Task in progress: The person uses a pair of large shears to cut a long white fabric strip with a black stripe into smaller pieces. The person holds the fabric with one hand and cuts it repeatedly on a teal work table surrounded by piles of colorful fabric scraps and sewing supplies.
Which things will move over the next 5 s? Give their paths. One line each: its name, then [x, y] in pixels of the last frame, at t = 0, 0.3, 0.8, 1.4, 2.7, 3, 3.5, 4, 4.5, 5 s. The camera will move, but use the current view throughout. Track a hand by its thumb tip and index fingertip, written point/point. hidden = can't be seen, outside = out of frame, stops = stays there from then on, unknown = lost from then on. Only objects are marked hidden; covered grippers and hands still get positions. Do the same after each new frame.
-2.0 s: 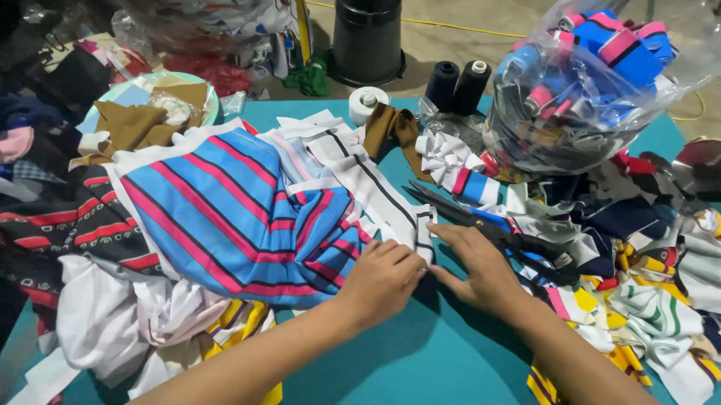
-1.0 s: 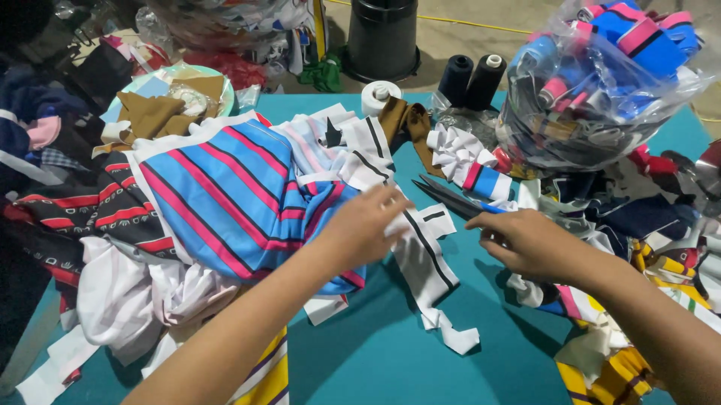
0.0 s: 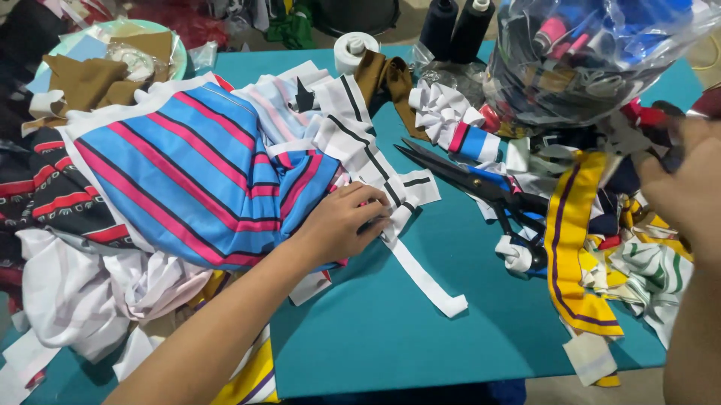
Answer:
white fabric strip with black stripe: [377, 180] [375, 178] [371, 175] [380, 171] [376, 180] [375, 177] [388, 190] [389, 193] [379, 191] [386, 195]
large black shears: [482, 186] [482, 186] [482, 186] [482, 186] [482, 186] [482, 186] [482, 186] [482, 186] [482, 186] [460, 166]
yellow striped fabric strip with cream back: [569, 247] [573, 279] [573, 271] [613, 240] [603, 222] stops
left hand: [387, 222]/[386, 215] [390, 218]/[384, 216] [376, 199]/[386, 177] [487, 237]/[521, 200] [351, 188]/[361, 189] [297, 163]/[304, 162] [401, 274]/[401, 283] [396, 229]/[383, 197] [372, 208]/[371, 178] [382, 230]/[390, 207]
right hand: [643, 156]/[664, 128] [497, 201]/[512, 151] [568, 183]/[605, 169] [676, 149]/[707, 117] [419, 224]/[408, 173] [423, 184]/[417, 186] [472, 147]/[470, 157] [432, 201]/[424, 221] [457, 181]/[455, 171] [473, 178]/[482, 157]

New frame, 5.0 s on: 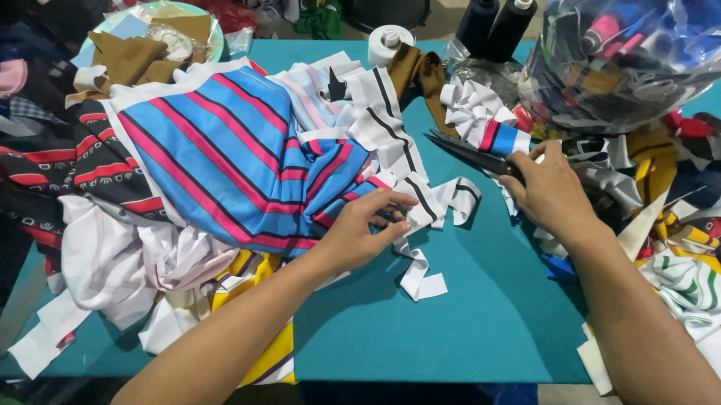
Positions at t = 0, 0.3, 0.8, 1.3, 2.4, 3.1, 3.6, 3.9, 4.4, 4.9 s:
white fabric strip with black stripe: [412, 191] [409, 190] [411, 188] [408, 187] [401, 172] [427, 209] [435, 201] [447, 180] [434, 180] [425, 178]
large black shears: [496, 165] [501, 155] [520, 149] [445, 159] [377, 199] [469, 189] [516, 149] [502, 165] [487, 172] [536, 143]
small blue and pink fabric scrap: [559, 267] [559, 267] [559, 257] [553, 257] [521, 201] [552, 206] [505, 184] [583, 210] [576, 214] [601, 225]
left hand: [408, 226]/[418, 204] [411, 227]/[411, 215] [412, 236]/[397, 234] [413, 241]/[421, 221] [368, 178]/[401, 202] [423, 243]/[431, 221] [436, 178]/[436, 167] [432, 161]/[419, 150] [405, 158]/[412, 145] [412, 133]/[396, 109]
right hand: [501, 181]/[511, 161] [507, 169]/[514, 150] [517, 165]/[540, 153] [444, 180]/[462, 154] [437, 252]/[404, 193] [470, 240]/[476, 196] [516, 212]/[531, 169] [484, 222]/[501, 179] [489, 224]/[499, 181] [510, 194]/[535, 164]

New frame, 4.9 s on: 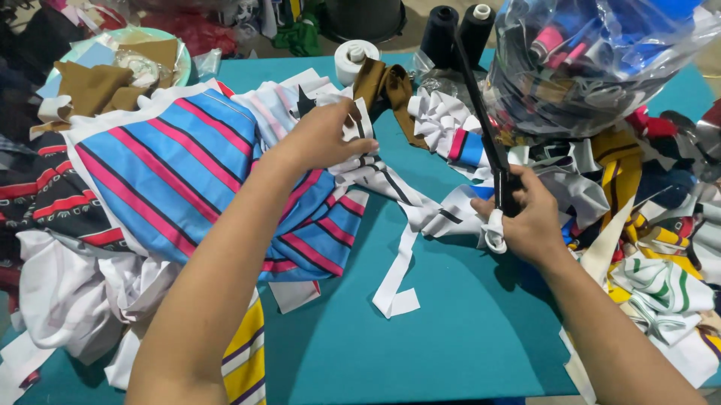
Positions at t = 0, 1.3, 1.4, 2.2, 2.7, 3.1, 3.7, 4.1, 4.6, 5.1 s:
white fabric strip with black stripe: [394, 189] [414, 195] [419, 205] [414, 191] [409, 174] [396, 183] [389, 184] [389, 185] [389, 181] [389, 189]
large black shears: [493, 152] [514, 136] [511, 141] [468, 172] [478, 162] [456, 174] [482, 175] [474, 90] [592, 259] [607, 195]
yellow striped fabric strip with cream back: [606, 245] [606, 245] [606, 245] [606, 245] [606, 245] [606, 245] [583, 303] [585, 295] [595, 330] [588, 294]
small blue and pink fabric scrap: [563, 231] [519, 260] [519, 260] [553, 227] [557, 229] [544, 222] [505, 230] [518, 231] [527, 241] [524, 224]
left hand: [374, 146]/[358, 123] [412, 195]/[433, 148] [417, 190]/[440, 161] [395, 148]/[397, 138] [389, 198]/[388, 187] [389, 187]/[389, 150] [407, 220]/[411, 217] [410, 230]/[418, 215] [417, 240]/[408, 231] [408, 243]/[386, 246]
right hand: [474, 202]/[498, 172] [482, 193]/[515, 163] [480, 194]/[509, 164] [456, 223]/[474, 187] [456, 225]/[478, 184] [443, 228]/[464, 191] [534, 243]/[524, 182] [528, 164]/[519, 93] [593, 321]/[593, 268] [598, 263]/[628, 211]

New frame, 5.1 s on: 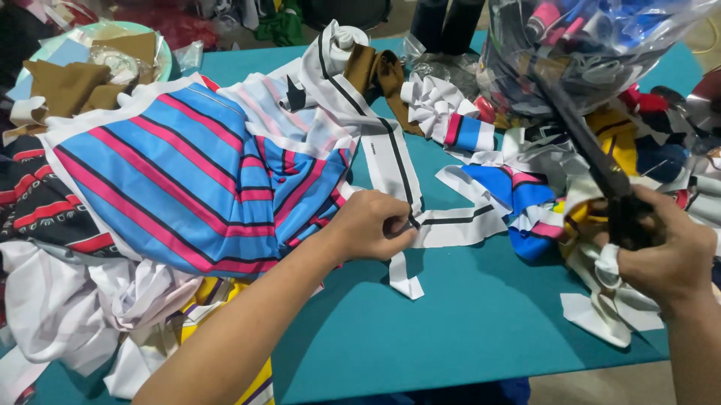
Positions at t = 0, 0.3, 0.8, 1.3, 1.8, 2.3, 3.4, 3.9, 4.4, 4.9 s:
large black shears: [606, 171] [508, 134] [467, 109] [552, 133] [522, 157] [631, 130] [682, 136] [710, 133] [608, 136] [538, 135]
yellow striped fabric strip with cream back: [591, 270] [554, 261] [525, 247] [528, 247] [546, 254] stops
small blue and pink fabric scrap: [524, 205] [493, 184] [472, 138] [508, 166] [488, 197] [500, 123] [574, 180] [593, 185] stops
white fabric scrap with purple patch: hidden hidden hidden hidden hidden hidden [597, 141] [567, 146] [541, 151] [557, 165]
left hand: [410, 230]/[389, 235] [407, 227]/[423, 199] [407, 224]/[415, 215] [417, 224]/[421, 209] [484, 215]/[499, 192] [492, 143]/[481, 139] [562, 209]/[586, 171] [587, 204]/[583, 146] [484, 164]/[483, 143] [503, 178]/[499, 172]
right hand: [599, 239]/[628, 186] [524, 198]/[540, 137] [497, 165]/[499, 117] [543, 183]/[576, 145] [511, 211]/[541, 170] [576, 170]/[624, 164] [627, 163]/[684, 154] [638, 162]/[706, 155] [551, 175]/[603, 151] [544, 192]/[571, 153]

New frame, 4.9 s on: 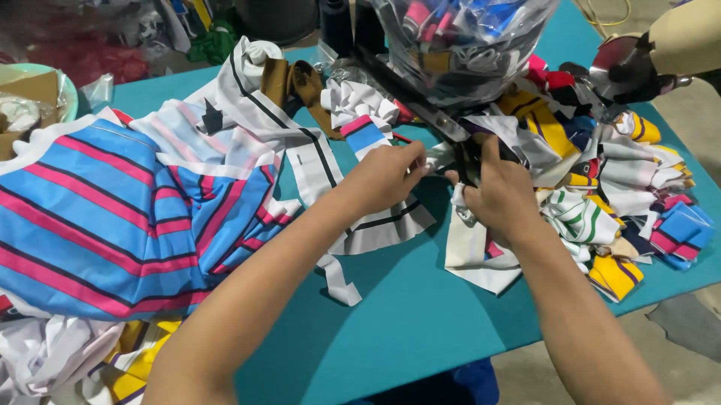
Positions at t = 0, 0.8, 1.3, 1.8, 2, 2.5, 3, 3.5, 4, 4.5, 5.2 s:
white fabric strip with black stripe: [318, 174] [318, 174] [318, 174] [318, 174] [318, 174] [318, 174] [318, 174] [318, 174] [320, 198] [324, 197] [323, 205]
large black shears: [448, 127] [469, 119] [479, 115] [486, 116] [505, 115] [669, 114] [675, 98] [519, 127] [461, 122] [382, 182] [417, 191]
white fabric scrap with purple patch: [442, 158] [441, 165] [431, 134] [441, 131] [453, 132] [484, 133] [504, 136] [453, 160] stops
left hand: [423, 172]/[420, 168] [422, 165]/[421, 151] [411, 130]/[411, 123] [404, 123]/[400, 95] [394, 128]/[403, 136] [418, 125]/[421, 107] [476, 175]/[467, 140] [411, 160]/[418, 146] [315, 220]/[317, 197] [329, 227]/[312, 221] [353, 301]/[356, 272]
right hand: [463, 181]/[481, 140] [464, 169]/[494, 135] [468, 168]/[506, 137] [465, 171]/[505, 134] [473, 162]/[517, 131] [592, 122]/[636, 122] [583, 129]/[634, 124] [478, 170]/[518, 130] [460, 176]/[489, 143] [387, 229]/[390, 181] [444, 251]/[447, 194]

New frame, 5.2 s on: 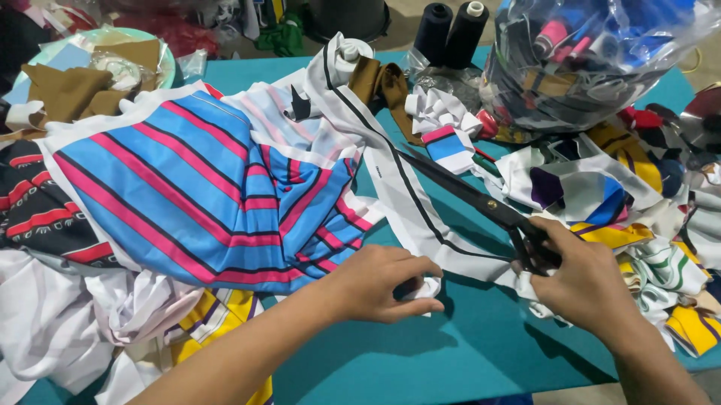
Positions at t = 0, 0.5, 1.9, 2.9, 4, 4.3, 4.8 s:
white fabric strip with black stripe: [408, 208] [407, 196] [411, 205] [418, 190] [420, 193] [417, 191] [414, 188]
large black shears: [496, 209] [468, 170] [476, 163] [484, 159] [459, 179] [465, 180] [455, 178]
left hand: [437, 309]/[437, 280] [433, 273]/[432, 246] [366, 155]/[366, 152] [396, 147]/[402, 132] [311, 181]/[304, 173] [360, 119]/[344, 93] [329, 82]/[322, 88]
right hand: [519, 274]/[528, 217] [470, 227]/[483, 181] [473, 218]/[492, 183] [477, 215]/[500, 178] [460, 231]/[474, 191] [463, 234]/[480, 189] [459, 231]/[474, 187]

